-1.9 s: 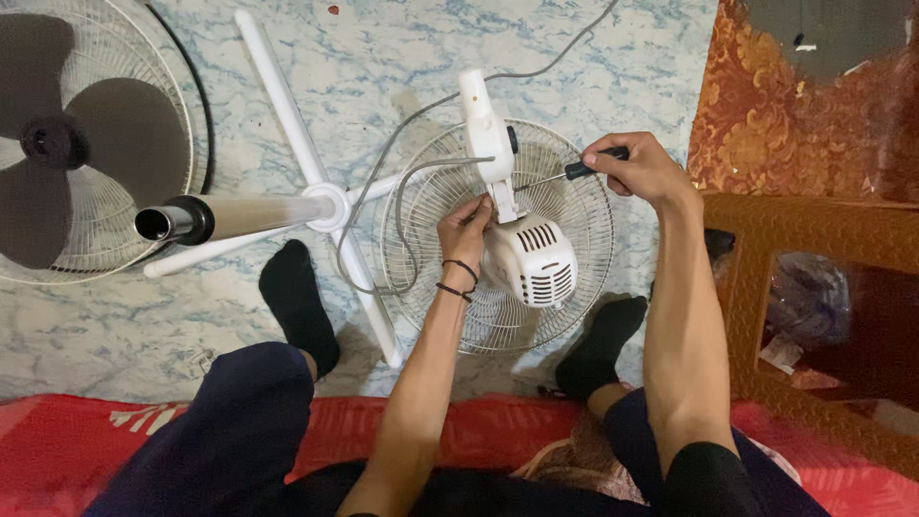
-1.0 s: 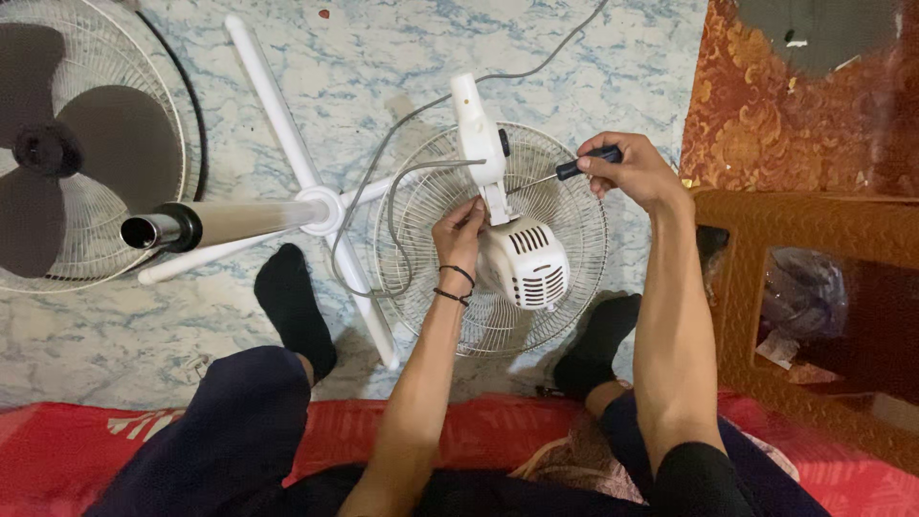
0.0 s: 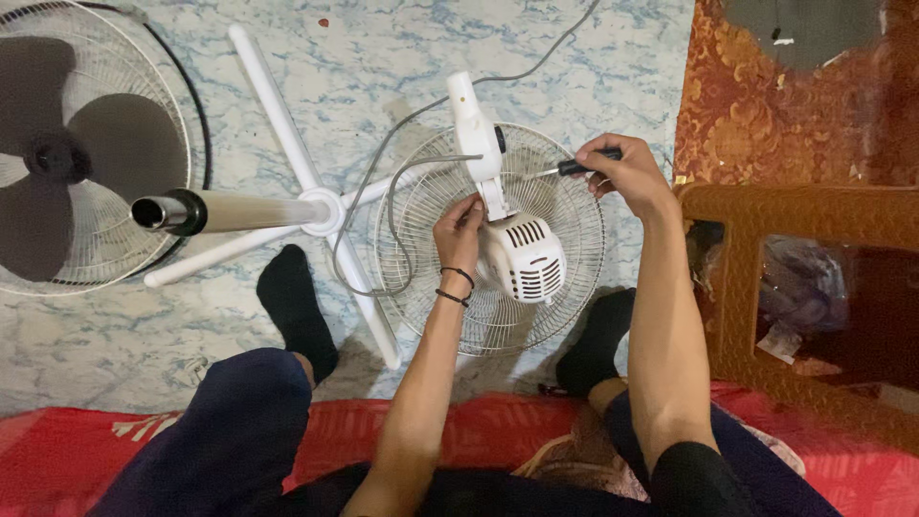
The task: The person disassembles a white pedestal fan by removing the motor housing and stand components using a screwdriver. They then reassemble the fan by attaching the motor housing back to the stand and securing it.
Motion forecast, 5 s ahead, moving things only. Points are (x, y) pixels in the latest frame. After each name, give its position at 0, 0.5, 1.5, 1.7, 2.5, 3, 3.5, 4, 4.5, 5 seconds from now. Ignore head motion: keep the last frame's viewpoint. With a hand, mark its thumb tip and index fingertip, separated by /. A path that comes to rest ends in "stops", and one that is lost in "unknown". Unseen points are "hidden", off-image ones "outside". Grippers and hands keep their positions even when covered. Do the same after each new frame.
black-handled screwdriver: (567, 167) (649, 191) (629, 255) stops
chrome inner tube of the fan stand: (161, 211) (161, 211) (161, 211) (161, 211) (161, 211) (161, 211) (161, 211) (161, 211) (161, 211) (44, 225)
left hand: (478, 205)/(478, 195) (477, 218)/(477, 205) (459, 346)/(458, 301) (442, 335)/(447, 294) (439, 279)/(379, 269) (434, 268)/(373, 261) (477, 259)/(405, 237) (379, 265)/(373, 239) (218, 232)/(72, 169) (222, 206)/(150, 137)
right hand: (582, 157)/(582, 158) (646, 197)/(654, 189) (599, 264)/(612, 256) (595, 263)/(612, 252) (586, 241)/(609, 246) (555, 273)/(587, 238) (499, 259)/(572, 261) (457, 295)/(515, 279) (163, 302)/(152, 228) outside

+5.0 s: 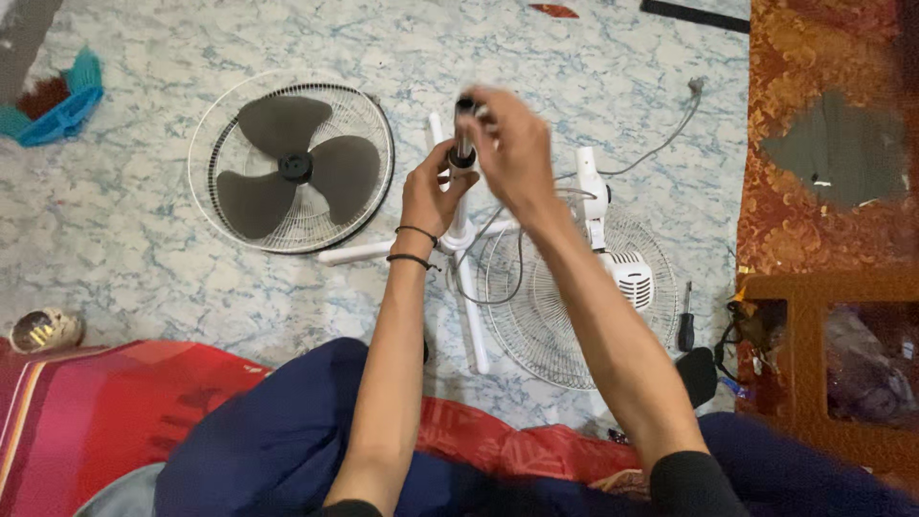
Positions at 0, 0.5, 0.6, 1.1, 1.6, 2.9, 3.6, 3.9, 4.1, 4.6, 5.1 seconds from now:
black locking knob: hidden hidden hidden hidden hidden outside (641, 152) (498, 183) (487, 180) (512, 165) (471, 182)
left hand: (474, 176)/(458, 141) (464, 161)/(460, 135) (464, 160)/(459, 133) (463, 168)/(454, 133) (451, 181)/(427, 134) outside (442, 60)/(474, 15) (432, 173)/(443, 108) (454, 165)/(463, 132) (467, 165)/(467, 138) (466, 145)/(477, 124)
right hand: (462, 119)/(468, 91) (464, 115)/(459, 83) (465, 115)/(461, 79) (465, 139)/(463, 113) (464, 149)/(461, 123) outside (648, 131)/(646, 147) (485, 182)/(489, 191) (470, 190)/(484, 181) (494, 173)/(503, 169) (457, 187)/(478, 171)

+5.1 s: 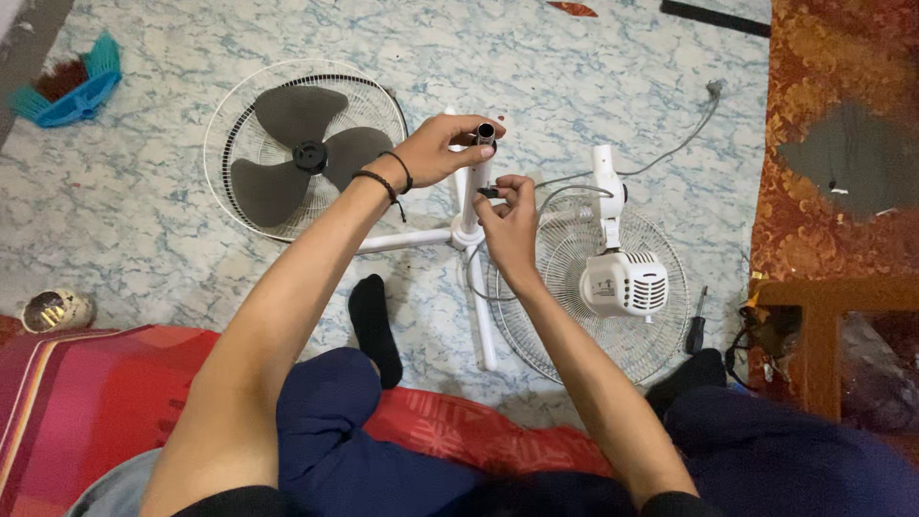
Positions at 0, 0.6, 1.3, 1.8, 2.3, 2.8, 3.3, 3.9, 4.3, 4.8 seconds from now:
black locking knob: (491, 191) (471, 190) (471, 187) (457, 191) (442, 196) (450, 177) (462, 179) stops
left hand: (488, 154)/(500, 133) (462, 172)/(462, 193) (463, 182)/(471, 208) (465, 207)/(456, 220) (454, 196)/(446, 189) (460, 184)/(449, 169) (474, 189)/(457, 169) stops
right hand: (477, 196)/(498, 179) (476, 192)/(490, 185) (468, 203)/(492, 157) (461, 225)/(465, 180) (473, 197)/(475, 165) (483, 149)/(484, 126) (480, 141)/(486, 125) stops

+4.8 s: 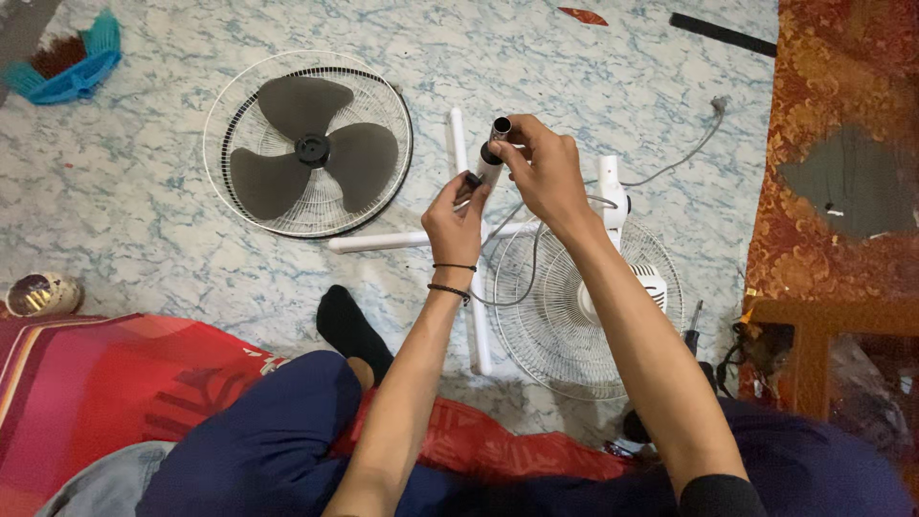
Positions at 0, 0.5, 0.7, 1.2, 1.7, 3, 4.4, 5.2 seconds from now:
black locking knob: (472, 180) (476, 184) (477, 185) (468, 186) (457, 202) (465, 188) (460, 199) (468, 183)
left hand: (485, 187)/(469, 171) (484, 195)/(469, 171) (490, 194)/(476, 169) (481, 191)/(462, 178) (432, 185)/(461, 194) (471, 189)/(457, 181) (471, 204)/(455, 198) (478, 192)/(462, 172)

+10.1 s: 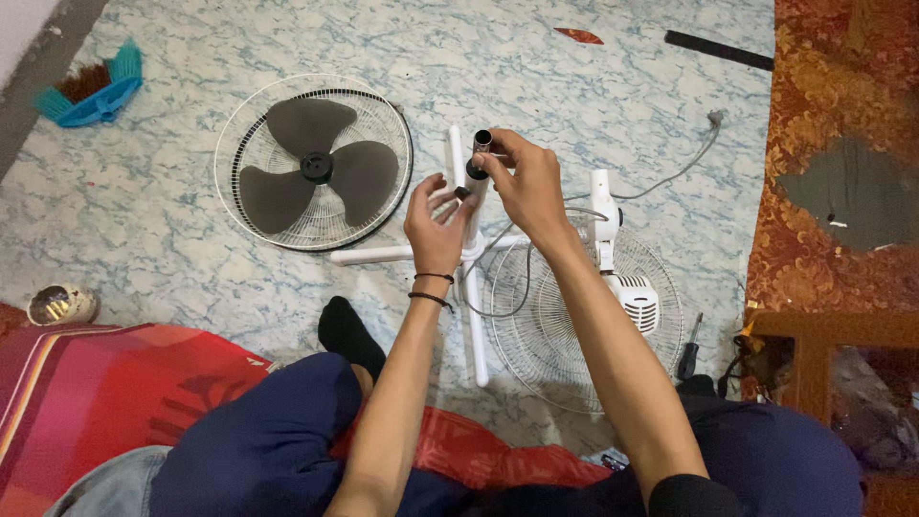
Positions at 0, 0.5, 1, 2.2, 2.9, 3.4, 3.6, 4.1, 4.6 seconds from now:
left hand: (472, 204)/(446, 181) (468, 207)/(464, 186) (471, 205)/(463, 188) (474, 204)/(460, 180) (471, 191)/(462, 196) (466, 186)/(483, 210) (475, 194)/(470, 216) (459, 185)/(475, 215) (474, 189)/(468, 208)

